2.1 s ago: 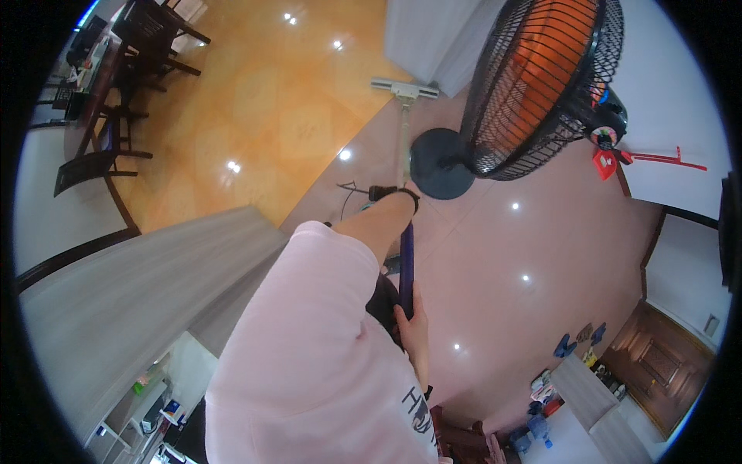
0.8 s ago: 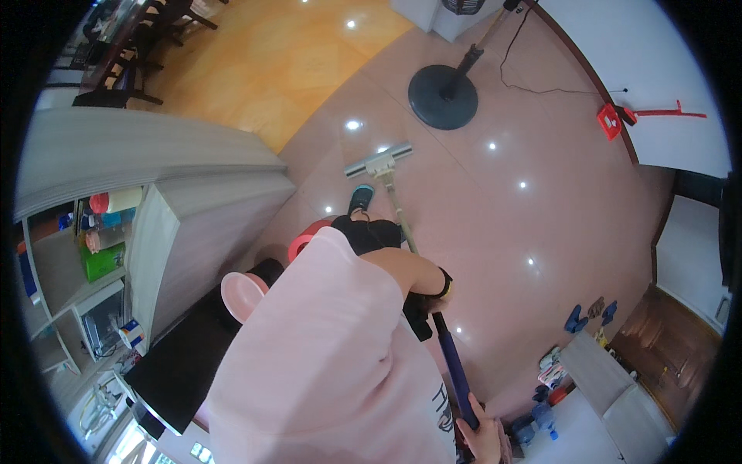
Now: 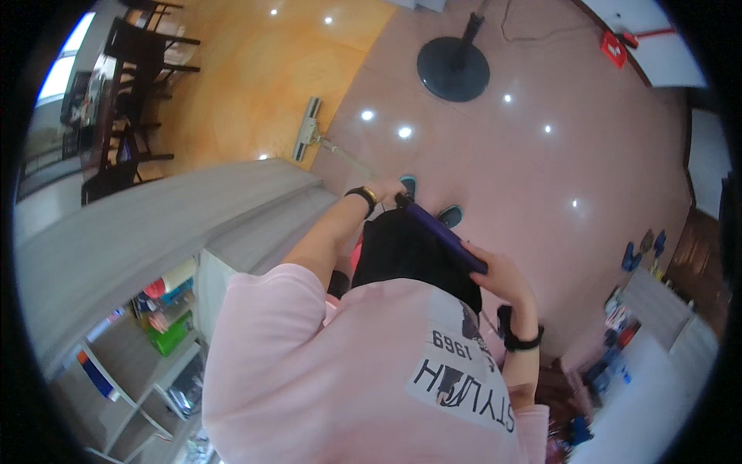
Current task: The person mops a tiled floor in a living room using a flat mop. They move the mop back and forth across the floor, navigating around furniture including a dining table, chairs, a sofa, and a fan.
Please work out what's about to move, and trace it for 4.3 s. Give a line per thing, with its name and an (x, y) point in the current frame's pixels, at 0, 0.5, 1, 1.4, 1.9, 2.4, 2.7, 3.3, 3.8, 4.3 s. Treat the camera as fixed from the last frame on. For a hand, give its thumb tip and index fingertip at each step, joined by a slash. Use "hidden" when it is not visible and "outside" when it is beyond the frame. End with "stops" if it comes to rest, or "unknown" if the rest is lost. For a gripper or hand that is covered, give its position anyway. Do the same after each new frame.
flat mop with purple handle: (365, 173) (368, 182) (484, 242) (538, 286) (492, 266) (438, 246) (462, 265) (539, 321) (536, 312) (516, 213)
left hand: (395, 207)/(401, 200) (378, 202)/(385, 190) (481, 259)/(485, 254) (538, 319)/(537, 314) (500, 289)/(498, 281) (434, 256)/(439, 250) (452, 265)/(457, 255) (530, 331)/(531, 328) (527, 336)/(527, 331) (491, 220)/(494, 215)
right hand: (475, 276)/(466, 242) (453, 293)/(452, 262) (557, 340)/(561, 318) (593, 399)/(602, 376) (575, 366)/(580, 343) (512, 343)/(513, 319) (526, 355)/(528, 335) (579, 400)/(584, 386) (576, 397)/(578, 392) (548, 299)/(550, 285)

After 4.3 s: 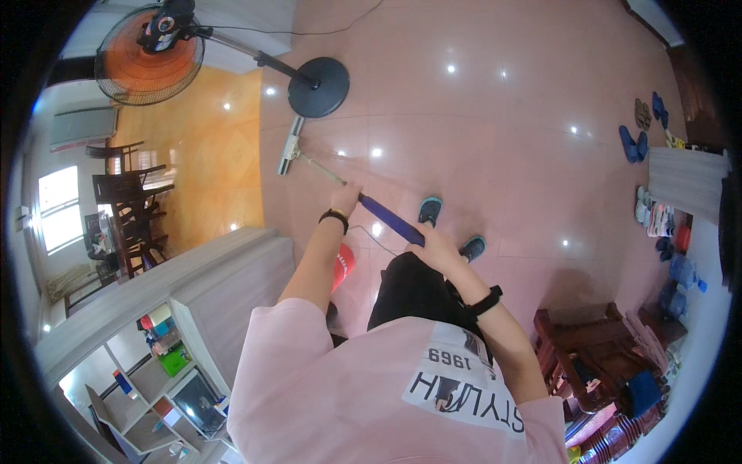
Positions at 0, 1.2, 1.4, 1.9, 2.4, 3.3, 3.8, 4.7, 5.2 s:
flat mop with purple handle: (341, 181) (495, 325) (492, 333) (460, 231) (441, 201) (467, 364) (461, 336) (505, 282) (483, 384)
left hand: (356, 198)/(360, 192) (497, 363)/(499, 362) (488, 371)/(490, 368) (452, 248)/(450, 245) (439, 220)/(442, 215) (455, 388)/(455, 385) (446, 367)/(448, 364) (490, 300)/(505, 284) (466, 386)/(467, 382)
right hand: (415, 249)/(415, 231) (513, 439)/(520, 431) (505, 442)/(509, 441) (494, 342)/(497, 339) (470, 300)/(478, 275) (457, 455)/(466, 448) (451, 432)/(453, 432) (500, 359)/(507, 347) (461, 454)/(471, 445)

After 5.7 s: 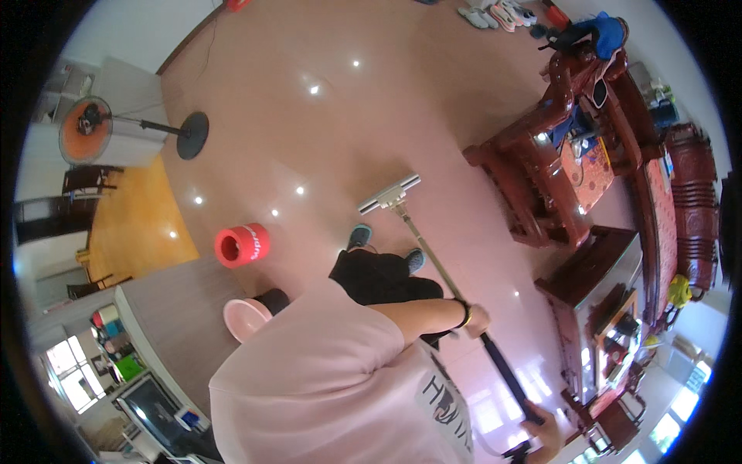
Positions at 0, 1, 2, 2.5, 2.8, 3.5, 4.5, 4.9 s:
flat mop with purple handle: (457, 295) (281, 201) (460, 349) (434, 354) (356, 324) (326, 316) (500, 396) (460, 396)
left hand: (473, 335)/(470, 331) (308, 222)/(307, 204) (463, 376)/(461, 368) (441, 370)/(439, 365) (374, 335)/(373, 329) (346, 322)/(349, 315) (503, 404)/(503, 402) (473, 394)/(472, 391)
right hand: (520, 429)/(527, 405) (344, 278)/(337, 252) (508, 458)/(514, 437) (496, 463)/(501, 444) (437, 414)/(433, 397) (398, 397)/(389, 378) outside/(556, 449) (538, 451)/(535, 438)

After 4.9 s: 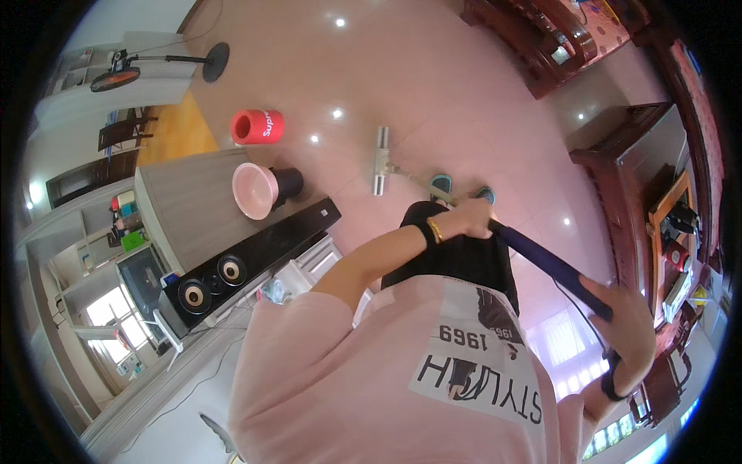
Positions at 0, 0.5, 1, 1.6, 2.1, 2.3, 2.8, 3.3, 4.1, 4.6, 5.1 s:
flat mop with purple handle: (454, 203) (371, 203) (417, 220) (569, 291) (543, 246) (521, 184) (498, 153) (563, 262) (567, 367) (483, 313) (482, 323)
left hand: (488, 234)/(488, 230) (406, 214)/(408, 210) (438, 231)/(444, 227) (569, 321)/(569, 318) (539, 284)/(537, 276) (510, 208)/(509, 207) (480, 177)/(486, 157) (538, 267)/(546, 257) (550, 376)/(550, 372) (471, 302)/(470, 299) (466, 304)/(475, 299)
right hand: (597, 320)/(590, 281) (480, 239)/(459, 215) (530, 283)/(520, 261) (611, 407)/(621, 391) (585, 371)/(589, 362) (561, 298)/(564, 289) (528, 253)/(533, 228) (572, 360)/(583, 347) (561, 463)/(573, 450) (524, 387)/(525, 375) (520, 390)/(520, 380)

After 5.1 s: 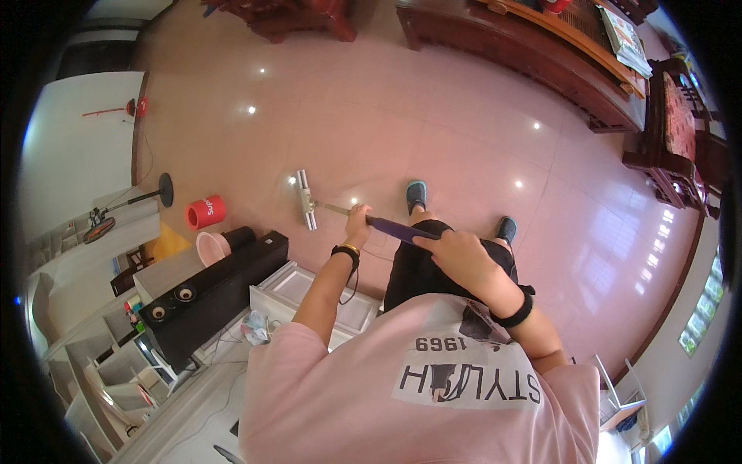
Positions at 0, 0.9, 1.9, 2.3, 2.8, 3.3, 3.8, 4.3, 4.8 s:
flat mop with purple handle: (348, 213) (563, 279) (358, 287) (408, 287) (568, 289) (553, 309) (481, 327) (532, 324) (628, 314)
left hand: (368, 222)/(371, 212) (572, 300)/(569, 297) (383, 282)/(380, 271) (425, 287)/(410, 268) (582, 300)/(578, 290) (570, 307)/(565, 302) (489, 312)/(486, 310) (519, 313)/(518, 301) (627, 320)/(627, 314)
right hand: (437, 252)/(422, 238) (638, 394)/(645, 368) (440, 323)/(425, 309) (513, 326)/(499, 311) (660, 346)/(658, 328) (655, 361)/(653, 342) (571, 367)/(562, 354) (608, 360)/(602, 348) (678, 366)/(679, 353)

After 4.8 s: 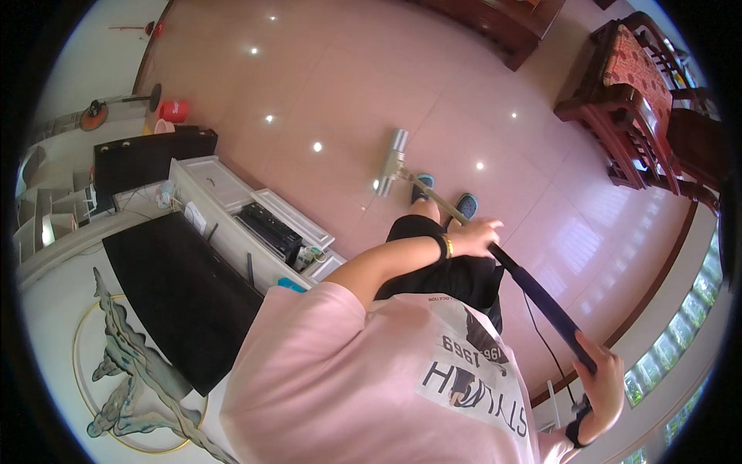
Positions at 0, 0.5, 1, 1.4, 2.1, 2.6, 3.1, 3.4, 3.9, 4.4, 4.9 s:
flat mop with purple handle: (464, 220) (428, 198) (313, 149) (340, 148) (551, 253) (501, 173) (402, 25) (425, 22) (527, 103) (595, 225) (590, 237)
left hand: (491, 258)/(493, 248) (457, 242)/(456, 235) (337, 168)/(336, 165) (356, 166)/(358, 149) (558, 297)/(571, 288) (529, 222)/(527, 218) (423, 49)/(425, 52) (449, 45)/(451, 40) (531, 137)/(532, 134) (613, 299)/(611, 293) (599, 274)/(596, 268)
right hand: (580, 367)/(582, 334) (544, 371)/(548, 333) (382, 213)/(371, 188) (419, 200)/(404, 181) (604, 376)/(611, 363) (576, 293)/(578, 293) (472, 74)/(478, 75) (507, 71)/(500, 53) (605, 204)/(602, 180) (653, 356)/(654, 340) (662, 352)/(666, 322)

